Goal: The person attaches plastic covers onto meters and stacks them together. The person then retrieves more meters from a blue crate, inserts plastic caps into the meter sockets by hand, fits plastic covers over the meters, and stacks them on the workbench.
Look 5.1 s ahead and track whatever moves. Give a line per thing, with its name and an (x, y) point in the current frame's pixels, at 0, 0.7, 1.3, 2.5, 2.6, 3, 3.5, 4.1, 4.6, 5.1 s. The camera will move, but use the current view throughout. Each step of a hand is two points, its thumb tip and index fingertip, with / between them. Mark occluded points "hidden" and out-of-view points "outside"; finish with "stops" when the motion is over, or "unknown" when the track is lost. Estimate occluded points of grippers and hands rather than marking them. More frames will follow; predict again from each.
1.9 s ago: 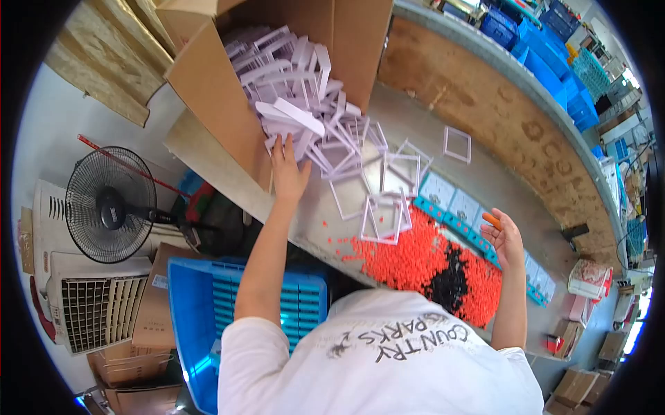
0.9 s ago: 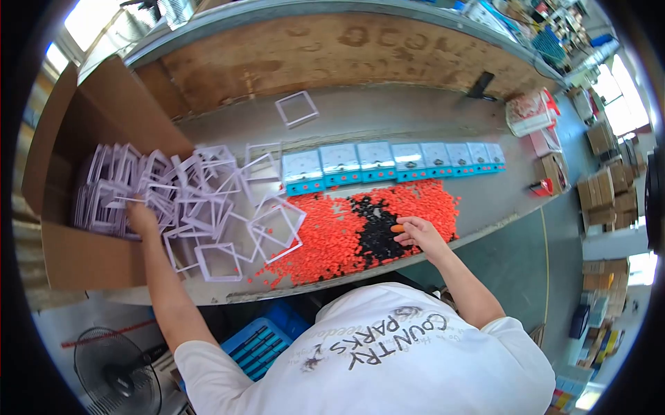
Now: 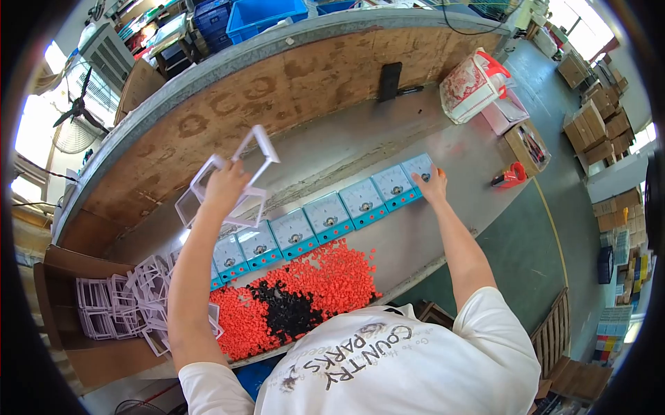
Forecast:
teal meter: (329, 218) (329, 218) (329, 218) (329, 218) (329, 218) (329, 218) (329, 218) (329, 218) (329, 218) (296, 226)
teal meter: (364, 202) (364, 202) (364, 202) (364, 202) (364, 202) (364, 202) (364, 202) (334, 209) (340, 204) (340, 204)
teal meter: (395, 187) (395, 187) (395, 187) (395, 187) (395, 187) (364, 186) stops
teal meter: (420, 172) (399, 170) stops
white plastic cover: hidden (307, 167) (399, 173) stops
white plastic cover: hidden hidden (315, 165) (340, 185) (359, 190) (368, 184) stops
white plastic cover: hidden hidden hidden (318, 203) (330, 208) (334, 208) (334, 208) (339, 205) stops
white plastic cover: hidden hidden (272, 168) (272, 168) (272, 168) (274, 172) (268, 200) (283, 232) (282, 235) (302, 222)
white plastic cover: (189, 205) (189, 205) (189, 205) (189, 205) (189, 205) (189, 205) (189, 205) (189, 205) (198, 217) (262, 229)
left hand: (240, 186)/(241, 179) (274, 201)/(275, 186) (302, 192)/(308, 186) (295, 210)/(298, 204) (299, 213)/(304, 207) (286, 189)/(283, 185) (259, 216)/(260, 216) (244, 234)/(236, 227) (206, 206)/(201, 207) (240, 251)/(241, 242)
right hand: (415, 175)/(436, 163) (333, 181)/(327, 178) (397, 174)/(397, 166) (344, 175)/(337, 173) (356, 174)/(351, 170) (356, 176)/(353, 164) (352, 179)/(352, 164) (320, 193)/(316, 187) (275, 214)/(272, 206) (292, 207)/(289, 202)

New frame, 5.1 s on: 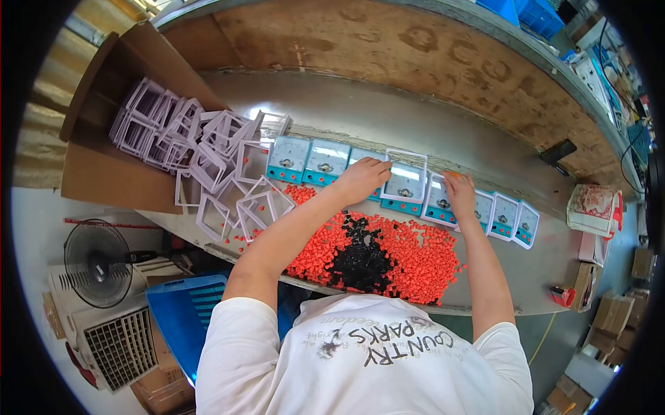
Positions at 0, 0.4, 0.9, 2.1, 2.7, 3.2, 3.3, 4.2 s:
teal meter: (364, 161) (364, 161) (364, 161) (361, 179) (369, 174) stops
white plastic cover: (404, 175) (406, 177) (406, 189) stops
white plastic cover: (270, 127) (270, 125) (288, 94) (360, 177) (368, 173) stops
white plastic cover: hidden hidden hidden (256, 203) (275, 136) (314, 160) (313, 160) (332, 161)
white plastic cover: hidden hidden hidden hidden hidden (234, 193) (249, 160) (287, 157)
left hand: (378, 180)/(386, 174) (283, 131)/(278, 129) (291, 100)/(293, 102) (241, 191)/(243, 183) (260, 143)/(264, 158) (256, 184)/(256, 179) (247, 174)/(245, 169) (273, 178)/(266, 168)
right hand: (444, 181)/(443, 174) (432, 183)/(440, 162) (403, 167)/(403, 160) (349, 157)/(368, 143) (313, 145)/(316, 134) (327, 140)/(328, 133) (321, 142)/(322, 138) (301, 142)/(302, 135)

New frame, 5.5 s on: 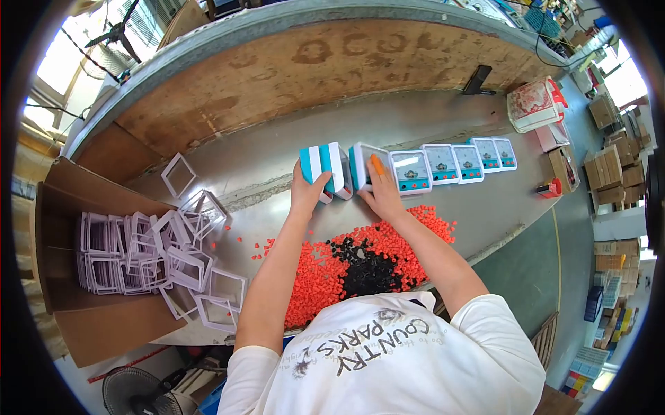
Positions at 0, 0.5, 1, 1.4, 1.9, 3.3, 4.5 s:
teal meter: (311, 169) (337, 168) (344, 167) (353, 168) stops
teal meter: (332, 169) (358, 166) (364, 164) stops
teal meter: (368, 166) (378, 162) (381, 157) (386, 155) stops
teal meter: (410, 172) (410, 169) (401, 155) (406, 157) stops
teal meter: (441, 164) (441, 164) (441, 164) (437, 157) (448, 160) (448, 142) (442, 141)
teal meter: (468, 163) (468, 163) (468, 163) (468, 163) (468, 163) (455, 145) (451, 137)
teal meter: (485, 155) (485, 155) (485, 155) (485, 155) (471, 153) (464, 147) (466, 136)
teal meter: (504, 154) (504, 154) (504, 154) (504, 154) (504, 154) (476, 148) (471, 144)
white plastic cover: (505, 154) (505, 154) (505, 154) (505, 154) (505, 154) (481, 141) (475, 141)
white plastic cover: (486, 154) (486, 154) (486, 154) (486, 154) (471, 153) (470, 139) (470, 132)
white plastic cover: (468, 162) (468, 162) (468, 162) (468, 162) (468, 162) (468, 134) (459, 134)
white plastic cover: (441, 163) (441, 163) (441, 163) (442, 156) (455, 160) (454, 133) (448, 137)
white plastic cover: (410, 171) (413, 168) (408, 154) (414, 156) stops
white plastic cover: (373, 166) (385, 159) (386, 155) (392, 153) stops
white plastic cover: (340, 168) (366, 165) (371, 161) stops
white plastic cover: (317, 167) (343, 166) (349, 164) (357, 168) stops
left hand: (328, 174)/(304, 158) (356, 174)/(330, 156) (364, 171)/(335, 159) (449, 170)/(440, 150) (466, 158)/(443, 146) (457, 141)/(452, 142) (488, 170)/(487, 142)
right hand: (359, 193)/(370, 160) (392, 192)/(402, 158) (399, 176)/(401, 149) (442, 182)/(452, 152) (479, 174)/(486, 148) (508, 143)/(495, 142) (486, 154)/(481, 153)

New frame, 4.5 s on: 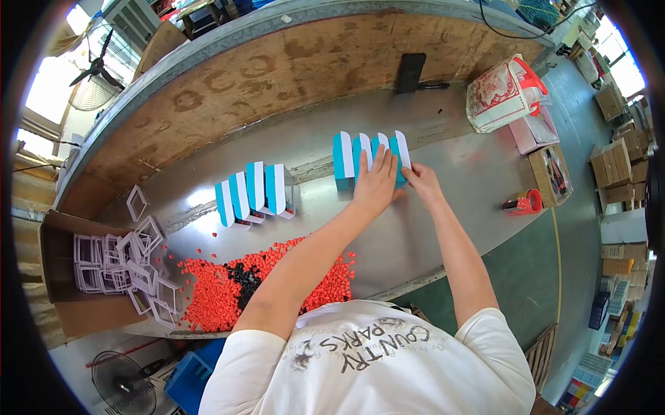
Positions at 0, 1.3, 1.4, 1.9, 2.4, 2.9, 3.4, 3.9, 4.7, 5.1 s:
teal meter: (224, 203) (224, 203) (224, 203) (233, 204) (223, 182) (236, 178) (235, 181) (238, 179) (260, 179) (256, 156)
teal meter: (239, 197) (239, 197) (239, 197) (239, 197) (236, 178) (252, 177) (250, 170) (253, 172) (277, 174) (273, 152)
teal meter: (256, 189) (256, 189) (256, 189) (256, 189) (253, 174) (273, 179) (272, 178) (276, 176) (297, 170) (291, 149)
teal meter: (276, 190) (276, 190) (276, 190) (276, 190) (283, 164) (303, 169) (302, 168) (298, 168) (316, 163) (309, 143)
teal meter: (343, 159) (338, 147) (339, 160) (339, 160) (339, 160) (339, 160) (339, 160) (339, 160) (338, 158) (326, 137)
teal meter: (361, 151) (357, 159) (357, 162) (357, 162) (357, 162) (357, 162) (357, 162) (357, 162) (356, 161) (344, 134)
teal meter: (379, 148) (376, 161) (376, 161) (376, 161) (376, 161) (376, 161) (376, 161) (376, 161) (375, 159) (361, 129)
teal meter: (399, 155) (396, 158) (395, 158) (388, 158) (388, 158) (388, 158) (388, 158) (388, 158) (392, 155) (376, 123)
white plastic cover: (404, 150) (401, 152) (401, 151) (394, 152) (394, 152) (394, 152) (394, 152) (394, 152) (398, 151) (382, 119)
white plastic cover: (384, 143) (382, 154) (382, 154) (382, 154) (382, 154) (382, 154) (382, 154) (382, 154) (381, 154) (365, 124)
white plastic cover: (366, 148) (364, 155) (363, 156) (363, 156) (363, 156) (363, 156) (363, 156) (363, 156) (361, 154) (348, 128)
white plastic cover: (348, 155) (343, 144) (343, 154) (343, 154) (343, 154) (343, 154) (343, 154) (343, 154) (341, 153) (330, 132)
white plastic cover: (282, 190) (282, 190) (282, 190) (282, 190) (287, 154) (307, 163) (306, 163) (302, 164) (319, 158) (312, 138)
white plastic cover: (261, 187) (261, 187) (261, 187) (261, 187) (263, 161) (286, 175) (280, 174) (282, 171) (301, 166) (295, 145)
white plastic cover: (244, 196) (244, 196) (244, 196) (244, 196) (240, 166) (254, 172) (251, 165) (256, 167) (280, 169) (277, 148)
white plastic cover: (230, 202) (230, 202) (230, 202) (237, 201) (228, 171) (239, 172) (240, 174) (243, 173) (265, 175) (260, 155)
left hand: (398, 192)/(394, 158) (357, 185)/(352, 164) (313, 187)/(307, 170) (222, 189)/(221, 190) (206, 190)/(220, 186) (272, 203)/(244, 179) (279, 203)/(264, 175) (279, 205)/(272, 183) (271, 202)/(254, 179) (272, 176)/(252, 156)
right hand: (402, 170)/(400, 168) (395, 172)/(396, 165) (394, 176)/(398, 162) (290, 173)/(295, 177) (290, 164)/(290, 160) (301, 175)/(306, 172) (297, 179)/(306, 169) (282, 195)/(298, 167) (379, 183)/(402, 158) (363, 150)/(386, 124)

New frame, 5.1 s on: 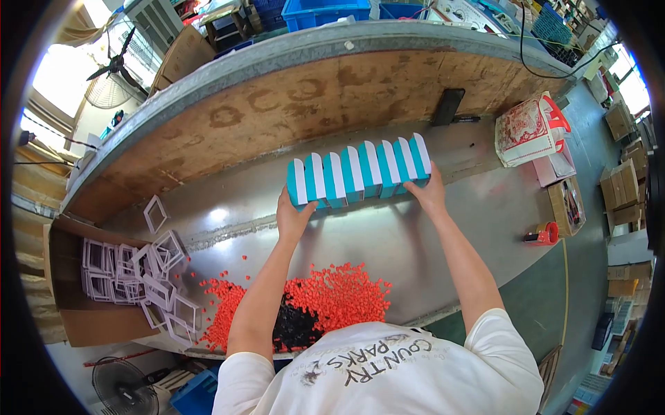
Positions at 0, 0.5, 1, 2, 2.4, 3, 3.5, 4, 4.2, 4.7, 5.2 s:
teal meter: (297, 183) (292, 159) stops
teal meter: (315, 181) (309, 154) stops
teal meter: (334, 178) (325, 150) stops
teal meter: (352, 173) (346, 147) stops
teal meter: (370, 169) (356, 142) stops
teal meter: (388, 167) (367, 137) stops
teal meter: (403, 163) (391, 137) stops
teal meter: (419, 158) (407, 135) stops
white plastic cover: (424, 155) (411, 131) stops
white plastic cover: (408, 159) (399, 129) stops
white plastic cover: (392, 162) (382, 131) stops
white plastic cover: (374, 164) (366, 134) stops
white plastic cover: (356, 169) (349, 137) stops
white plastic cover: (339, 175) (332, 141) stops
white plastic cover: (320, 176) (315, 145) stops
white plastic cover: (301, 182) (298, 151) stops
tote bag with red handles: (530, 130) (530, 130) (530, 130) (530, 130) (526, 131) (547, 129) (554, 295) (512, 351) (512, 341) (514, 338) (496, 331)
left hand: (314, 205)/(293, 183) (322, 185)/(315, 170) (341, 230)/(336, 220) (412, 234)/(395, 213) unknown
right hand: (405, 184)/(428, 160) (381, 177)/(383, 163) (393, 224)/(394, 217) (542, 162)/(560, 162) (531, 123)/(542, 123) (570, 128)/(570, 132) (595, 306)/(595, 300) (540, 360)/(541, 357) (534, 358)/(536, 354) (527, 349)/(527, 348) (497, 349)/(498, 347)

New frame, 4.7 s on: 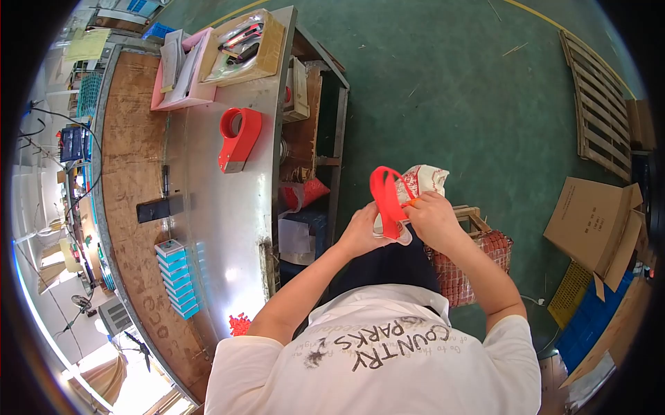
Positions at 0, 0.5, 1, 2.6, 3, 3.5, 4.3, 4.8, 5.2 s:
tote bag with red handles: (407, 199) (404, 196) (390, 197) hidden hidden hidden hidden hidden hidden
left hand: (393, 243)/(384, 202) (318, 165)/(324, 174) (278, 162)/(284, 156) (330, 281)/(333, 278) (332, 327)/(333, 324) (330, 400)/(330, 397) (433, 402)/(436, 396) (440, 398)/(443, 393) (424, 407)/(431, 403)
right hand: (411, 221)/(410, 218) (416, 223)/(415, 220) (409, 218)/(408, 214) (317, 161)/(310, 147) (337, 278)/(338, 273) (319, 387)/(319, 385) outside (406, 413)/(400, 408) (410, 406)/(403, 405)

